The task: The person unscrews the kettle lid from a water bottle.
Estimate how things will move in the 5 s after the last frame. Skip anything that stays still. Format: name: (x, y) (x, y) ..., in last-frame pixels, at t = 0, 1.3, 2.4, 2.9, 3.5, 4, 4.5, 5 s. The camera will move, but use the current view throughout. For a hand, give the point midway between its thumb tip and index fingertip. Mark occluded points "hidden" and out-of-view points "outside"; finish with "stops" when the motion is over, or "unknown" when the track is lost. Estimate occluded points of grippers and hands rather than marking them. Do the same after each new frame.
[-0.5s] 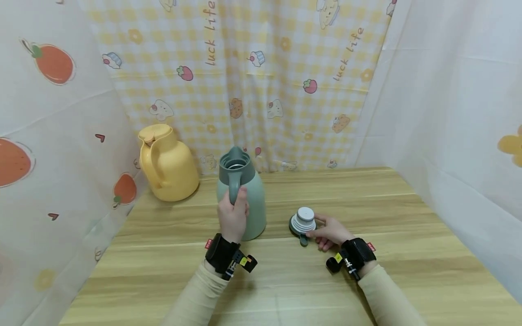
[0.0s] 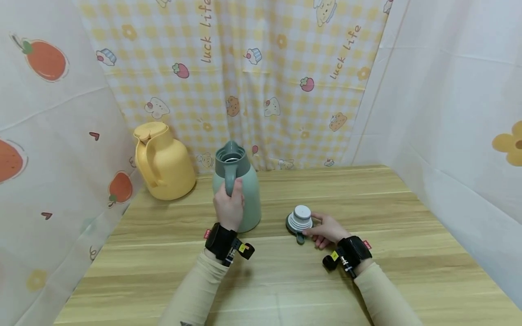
green thermos jug: (237, 188) (226, 172) (222, 168) stops
left hand: (235, 189) (234, 187) (216, 162) (216, 160) (213, 158) (213, 156) (215, 156) (212, 163)

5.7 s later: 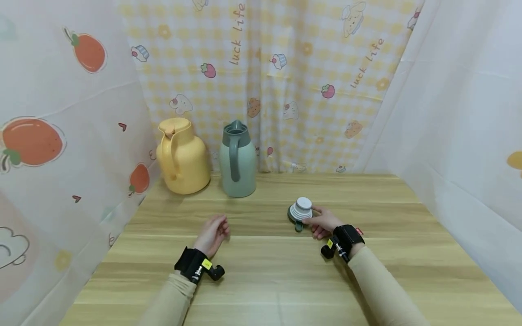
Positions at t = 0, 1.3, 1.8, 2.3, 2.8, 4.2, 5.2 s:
white and green stopper lid: (302, 211) (276, 181) stops
yellow thermos jug: (184, 159) (184, 159) (184, 159) (184, 159) (184, 159) (188, 161) (192, 173)
yellow thermos lid: (174, 125) (174, 125) (174, 125) (174, 125) (174, 125) (174, 125) (182, 135)
left hand: (222, 219) (226, 221) (227, 220) (227, 220) (170, 180) (170, 160) (168, 173)
right hand: (304, 214) (280, 184) (319, 212) (334, 217) (333, 219) stops

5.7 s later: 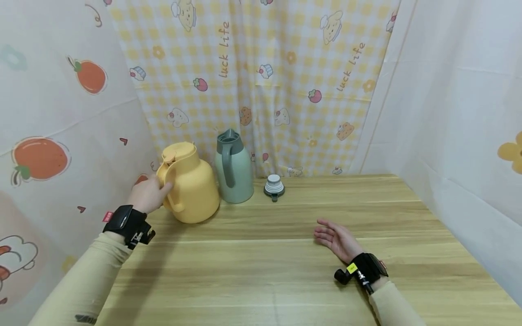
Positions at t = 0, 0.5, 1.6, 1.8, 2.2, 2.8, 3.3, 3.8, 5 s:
yellow thermos jug: (191, 187) (196, 196) (229, 222) (240, 224) (262, 224) (281, 227) stops
yellow thermos lid: (179, 151) (186, 159) (224, 181) (237, 183) (259, 183) (281, 183) stops
left hand: (163, 186) (164, 199) (199, 230) (211, 232) (234, 231) (253, 232) (252, 233) (253, 231) (251, 229)
right hand: (320, 223) (321, 224) (321, 225) (321, 225) (321, 225) (320, 189) (279, 175) (264, 192) (267, 185)

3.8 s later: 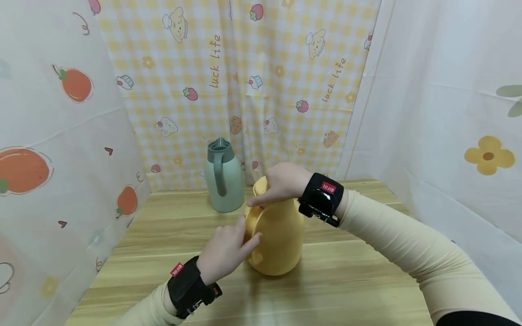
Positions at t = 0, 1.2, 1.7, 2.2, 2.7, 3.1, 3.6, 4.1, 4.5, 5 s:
left hand: (251, 236) (249, 234) (251, 233) (263, 236) stops
right hand: (261, 197) (262, 191) (264, 192) (270, 191) (272, 191) (265, 174) (268, 189) (271, 191) (273, 191) (267, 189)

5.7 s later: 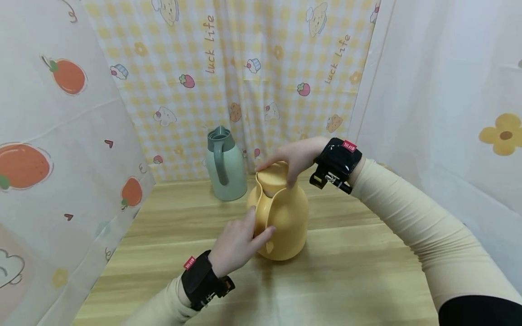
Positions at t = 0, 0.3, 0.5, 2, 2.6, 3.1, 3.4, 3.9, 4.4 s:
left hand: (263, 228) (263, 229) (263, 230) (260, 190) (279, 177) (282, 176) (283, 176) (286, 174) (289, 171)
right hand: (271, 180) (265, 164) (267, 159) (283, 199) (251, 238) (268, 237) (265, 237) stops

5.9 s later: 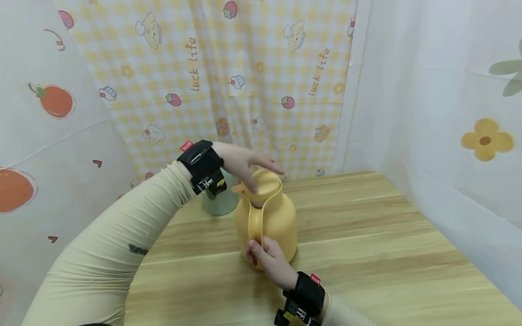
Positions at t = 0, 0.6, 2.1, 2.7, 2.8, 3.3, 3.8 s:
yellow thermos jug: (266, 224) (264, 222) (265, 224) (260, 227) stops
yellow thermos lid: (263, 182) (262, 183) (262, 182) (258, 183) (258, 183) (254, 184) (250, 185)
left hand: (269, 184) (269, 189) (273, 183) (243, 168) (235, 181) (255, 228) (259, 236)
right hand: (246, 251) (246, 250) (246, 251) (277, 218) (286, 197) (251, 182) (246, 184)

